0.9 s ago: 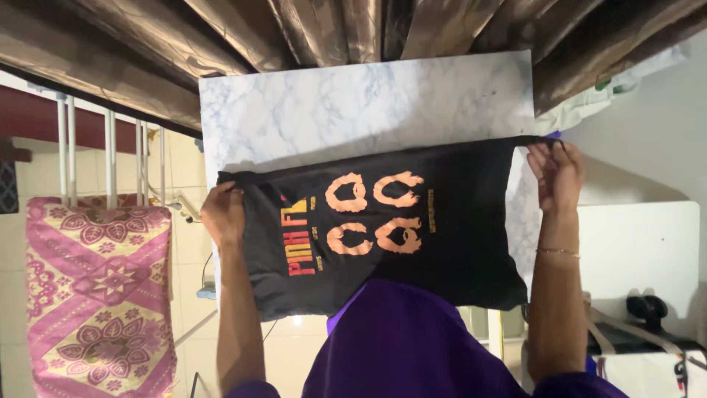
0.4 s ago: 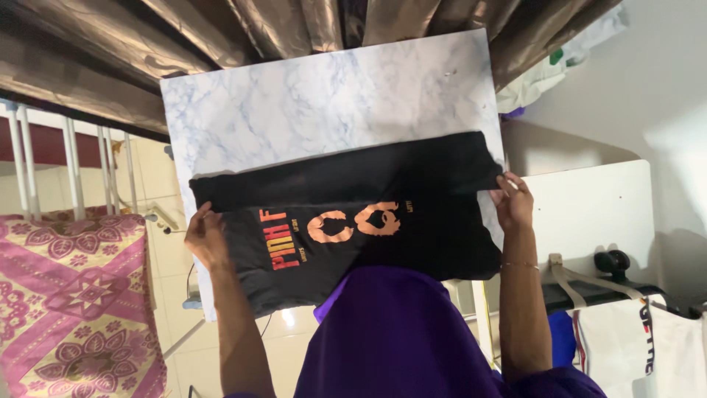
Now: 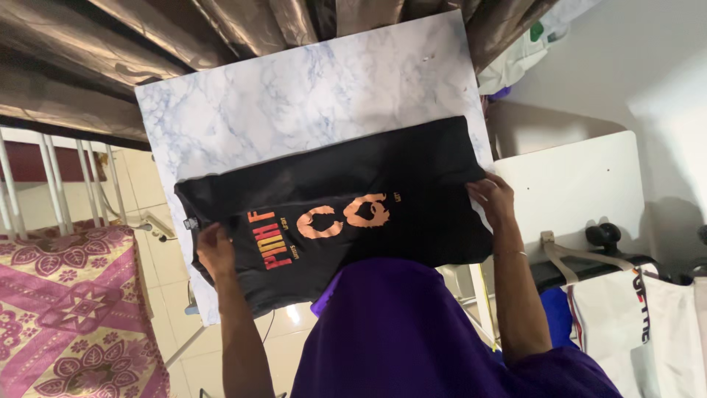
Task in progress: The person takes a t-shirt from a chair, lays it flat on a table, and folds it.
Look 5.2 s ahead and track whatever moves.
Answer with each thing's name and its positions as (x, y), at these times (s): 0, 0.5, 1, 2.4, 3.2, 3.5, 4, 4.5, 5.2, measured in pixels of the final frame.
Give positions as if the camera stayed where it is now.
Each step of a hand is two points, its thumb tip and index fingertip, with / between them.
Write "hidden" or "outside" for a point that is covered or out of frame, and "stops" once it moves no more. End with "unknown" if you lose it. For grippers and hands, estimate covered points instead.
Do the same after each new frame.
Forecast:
left hand: (220, 227)/(217, 224) (273, 213)/(271, 202) (301, 205)/(298, 189) (282, 198)/(260, 181) (262, 183)/(241, 161) (236, 188)/(212, 170) (218, 188)/(192, 174) (217, 187)/(192, 173) (306, 173)/(291, 148)
right hand: (484, 185)/(486, 174) (464, 184)/(471, 183) (466, 183)/(473, 184) (406, 163)/(413, 141) (353, 180)/(350, 152) (355, 179)/(351, 152) (320, 181)/(312, 157) (407, 142)/(415, 115) (325, 181)/(322, 154)

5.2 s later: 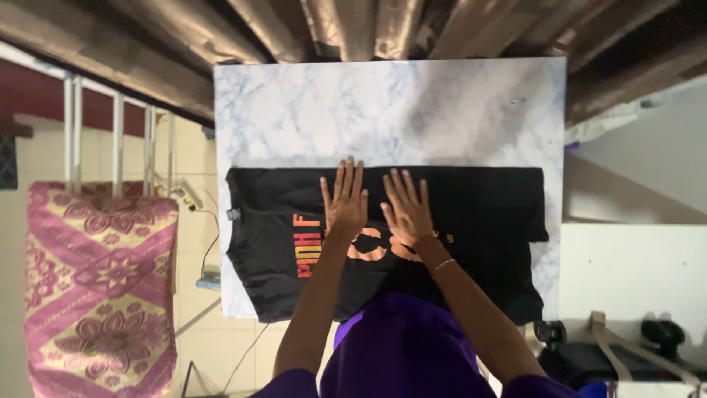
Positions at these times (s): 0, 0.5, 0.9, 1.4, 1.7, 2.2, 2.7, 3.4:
black printed t-shirt: (389, 243) (389, 242) (389, 240) (388, 242) (391, 233) (396, 199) (396, 188) (397, 190)
left hand: (363, 190)/(356, 162) (290, 177)/(276, 154) (248, 177)/(234, 162) (242, 180)/(233, 179) (242, 160)/(234, 158) (246, 120)/(237, 118) (343, 131)/(330, 103) (301, 181)/(281, 161)
right hand: (381, 202)/(384, 175) (469, 184)/(474, 159) (510, 177)/(523, 163) (522, 184)/(528, 177) (528, 167)/(536, 163) (535, 126)/(547, 122) (445, 141)/(454, 113) (442, 181)/(457, 154)

